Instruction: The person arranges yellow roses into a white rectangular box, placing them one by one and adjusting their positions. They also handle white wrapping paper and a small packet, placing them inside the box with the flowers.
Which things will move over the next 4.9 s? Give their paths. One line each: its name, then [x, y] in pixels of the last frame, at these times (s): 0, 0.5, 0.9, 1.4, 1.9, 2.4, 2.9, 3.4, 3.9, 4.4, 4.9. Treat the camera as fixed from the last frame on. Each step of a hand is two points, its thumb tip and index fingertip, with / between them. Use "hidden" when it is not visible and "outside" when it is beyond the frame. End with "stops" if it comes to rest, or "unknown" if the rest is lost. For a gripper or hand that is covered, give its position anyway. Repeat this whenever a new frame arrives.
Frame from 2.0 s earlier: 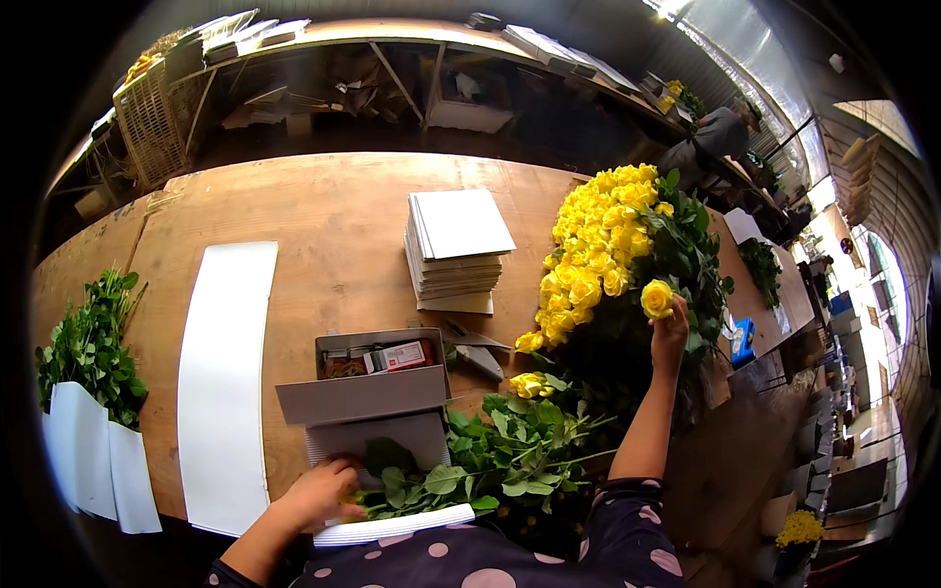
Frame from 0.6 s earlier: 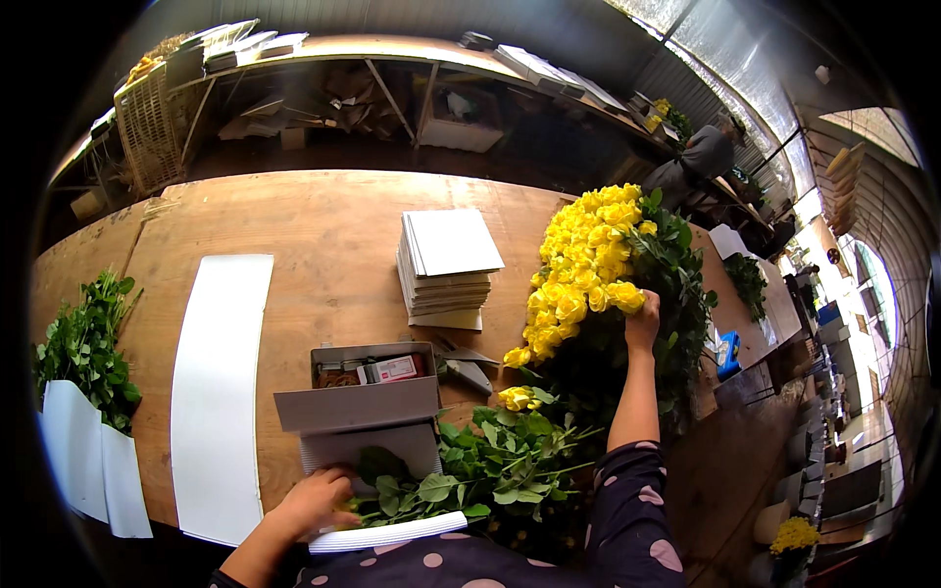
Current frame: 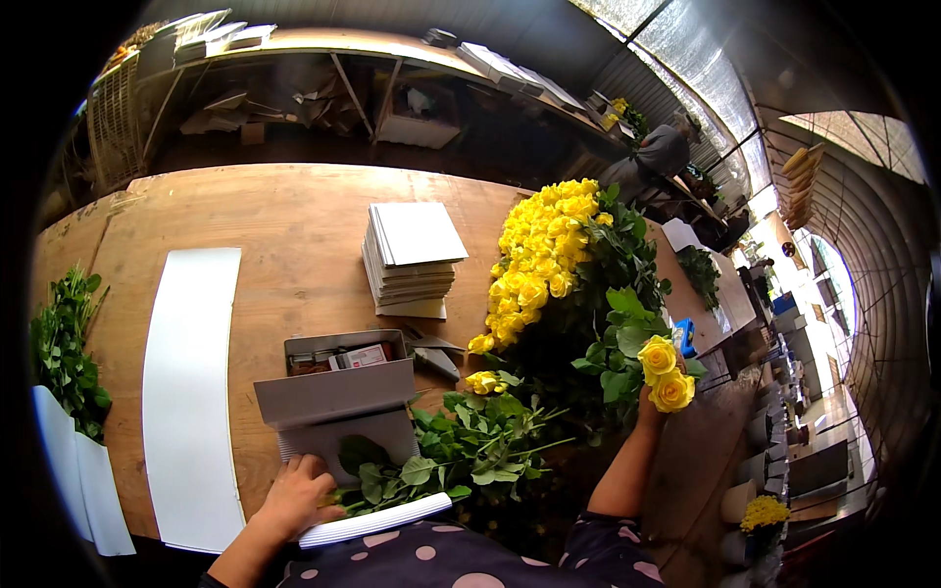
pair of yellow roses: [665, 375] [657, 400] [645, 396] [318, 445] [317, 461] [317, 461] [316, 474] [319, 479] stops
yellow rose: [484, 382] [484, 382] [484, 382] [484, 382] [484, 382] [484, 382] [484, 382] [582, 356] [640, 352] [307, 442] [313, 438]
left hand: [341, 515]/[329, 491] [341, 516]/[326, 495] [345, 515]/[328, 495] [346, 515]/[338, 489] [344, 515]/[342, 491] [335, 503]/[337, 483] [340, 505]/[330, 473] [341, 512]/[328, 472] [343, 509]/[330, 469] [335, 493]/[334, 475] [330, 487]/[335, 469]
right hand: [646, 357]/[660, 343] [646, 366]/[637, 353] [628, 369]/[632, 356] [359, 457]/[343, 425] [358, 472]/[344, 436] [349, 477]/[337, 445] [493, 357]/[491, 350] [585, 354]/[582, 342] [635, 349]/[634, 334] [340, 439]/[331, 428] [350, 434]/[337, 423]

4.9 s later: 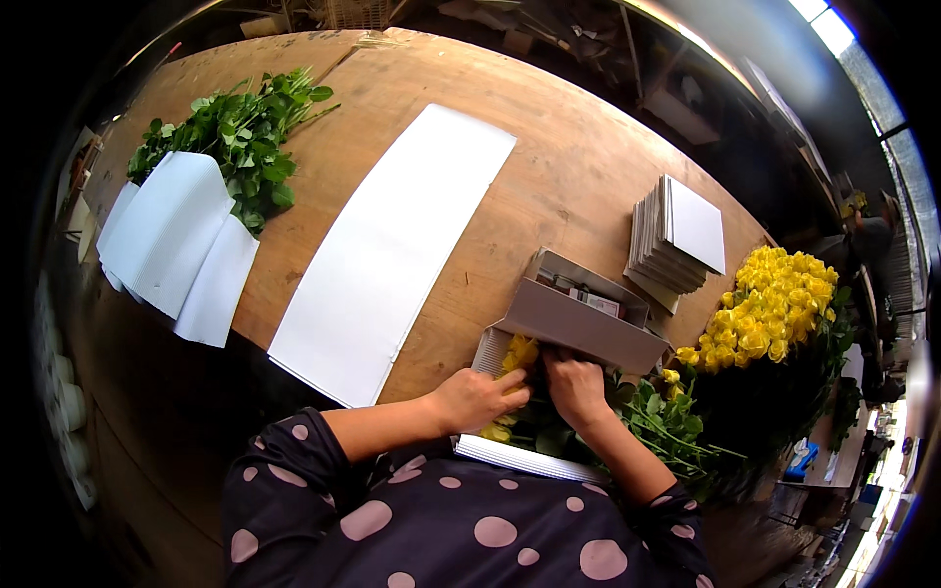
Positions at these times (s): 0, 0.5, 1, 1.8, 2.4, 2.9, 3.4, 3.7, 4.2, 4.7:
white corrugated wrapping paper: [529, 460] [529, 460] [529, 460] [504, 488] [540, 485] [550, 382] [555, 401] stops
left hand: [506, 405]/[523, 392] [518, 387]/[524, 378] [511, 437]/[526, 384] [489, 406]/[507, 355] [485, 361]/[508, 340] [484, 382]/[497, 372] [541, 427]/[559, 392] [531, 436]/[565, 385] [524, 445]/[555, 392] [510, 444]/[541, 388]
right hand: [553, 368]/[547, 351] [553, 370]/[553, 374] [608, 440]/[612, 424] [537, 545]/[585, 518] [592, 474]/[648, 432] [594, 376]/[605, 369] [600, 385]/[614, 375] [598, 388]/[620, 384] [549, 476]/[547, 473] [690, 371]/[686, 372]

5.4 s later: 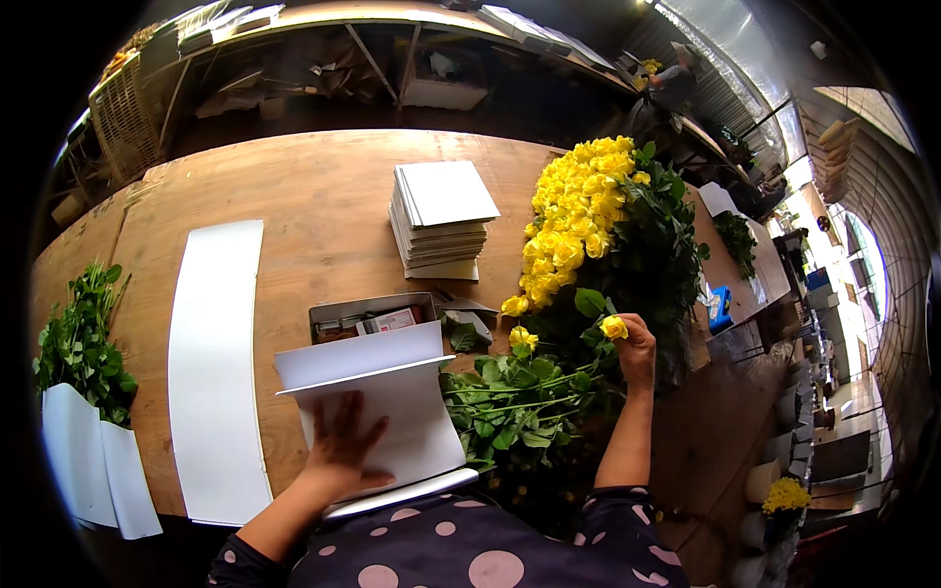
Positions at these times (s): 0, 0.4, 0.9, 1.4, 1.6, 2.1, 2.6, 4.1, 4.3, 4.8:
yellow rose: [613, 328] [439, 423] [362, 490] stops
yellow rose: [522, 340] [523, 333] [525, 326] [526, 321] [562, 328] [615, 355] [622, 328] [347, 458] [345, 460] [372, 459]
left hand: [390, 481]/[384, 422] [382, 469]/[379, 423] [375, 481]/[372, 429] [376, 478]/[376, 428] [378, 479]/[377, 428] [378, 477]/[376, 425] [373, 476]/[372, 425] [355, 462]/[362, 427] [337, 440]/[355, 421] [354, 437]/[370, 427]
right hand: [608, 329]/[609, 321] [494, 425]/[486, 416] [477, 347]/[476, 340] [538, 328]/[534, 326] [571, 332]/[563, 328] [624, 360]/[613, 345] [630, 350]/[643, 317] [376, 459]/[375, 447] [376, 459]/[380, 447] [396, 460]/[393, 448]

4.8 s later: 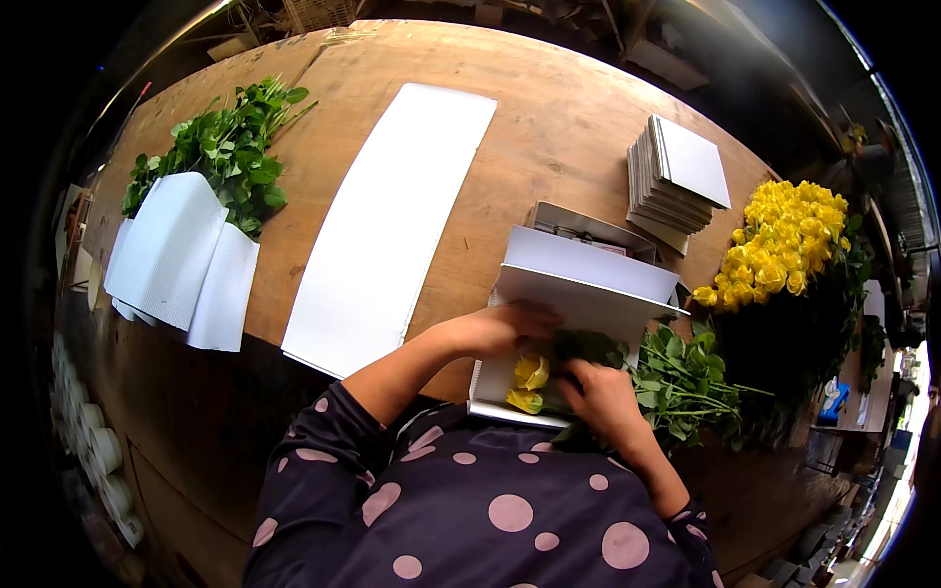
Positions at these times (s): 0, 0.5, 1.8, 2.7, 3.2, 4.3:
yellow rose: [532, 372] [524, 376] [522, 382] [512, 379] hidden hidden
pair of yellow roses: hidden hidden hidden [754, 293] [864, 448] [839, 357]
left hand: [526, 343]/[546, 341] [530, 348]/[545, 347] [522, 387]/[523, 369] [516, 402]/[512, 372] [528, 435]/[519, 373] [528, 433]/[520, 377]
right hand: [561, 385]/[563, 372] [544, 411]/[556, 380] [533, 407]/[543, 387] [765, 306]/[770, 290] [860, 444]/[865, 437] [833, 349]/[843, 343]

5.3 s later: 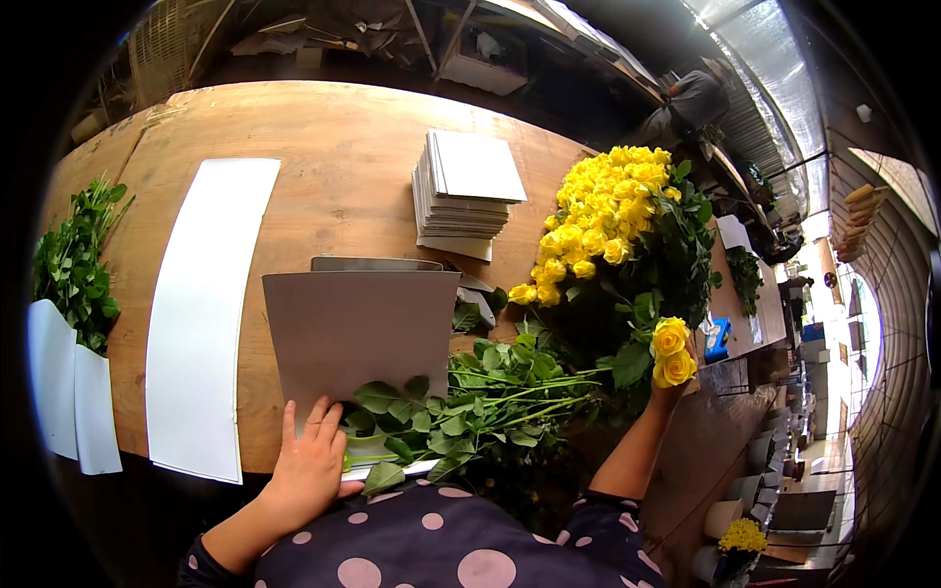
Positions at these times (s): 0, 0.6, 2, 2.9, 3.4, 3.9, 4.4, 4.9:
pair of yellow roses: [672, 353] [690, 378] [357, 404] [328, 383] [314, 386] [312, 385] stops
yellow rose: [522, 294] [522, 294] [522, 294] [522, 294] [536, 294] [548, 294] [695, 371] [706, 428]
left hand: [359, 486]/[334, 436] [366, 484]/[344, 440] [369, 472]/[359, 457] [364, 449]/[350, 421] [329, 432]/[331, 431] [329, 430]/[330, 428] [335, 424]/[336, 423] [335, 423]/[329, 419]
right hand: [657, 337]/[666, 324] [671, 353]/[678, 339] [376, 411]/[379, 395] [370, 392]/[361, 380] [498, 306]/[495, 298] [565, 305]/[568, 295] [698, 374]/[708, 365] [700, 424]/[731, 417]

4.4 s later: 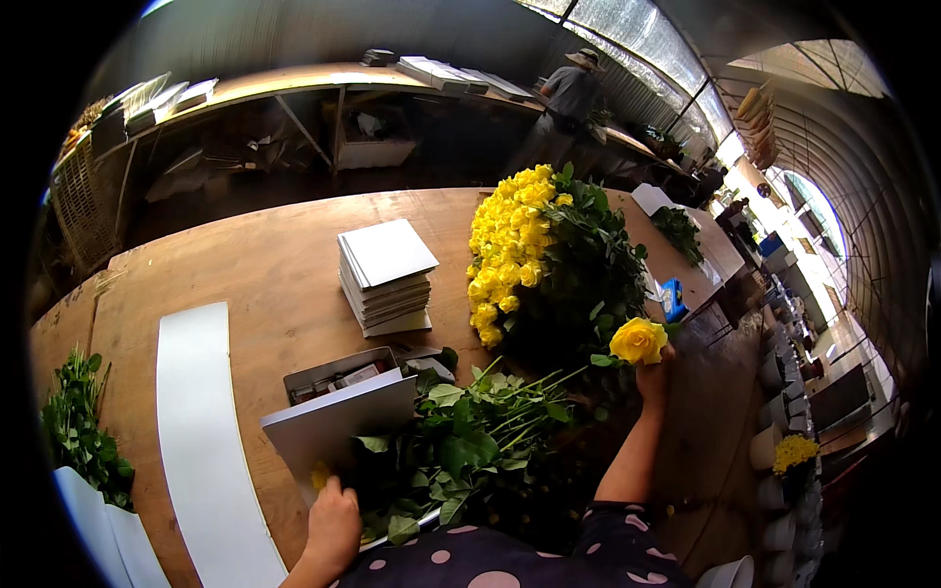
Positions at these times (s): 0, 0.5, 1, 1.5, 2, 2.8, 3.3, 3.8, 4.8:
yellow rose: [638, 341] [668, 384] [703, 441] [723, 465] [704, 465] [687, 476] [683, 481] [677, 481] [609, 507]
left hand: [347, 506]/[347, 506] [347, 506]/[341, 505] [357, 505]/[344, 501] [354, 506]/[345, 500] [350, 504]/[341, 498] [351, 501]/[340, 491] stops
right hand: [636, 343]/[641, 331] [651, 384]/[676, 364] [692, 433]/[706, 422] [717, 459]/[735, 449] [696, 469]/[717, 455] [686, 468]/[698, 468] [681, 480]/[693, 474] [675, 477]/[689, 478] [619, 510]/[648, 496]

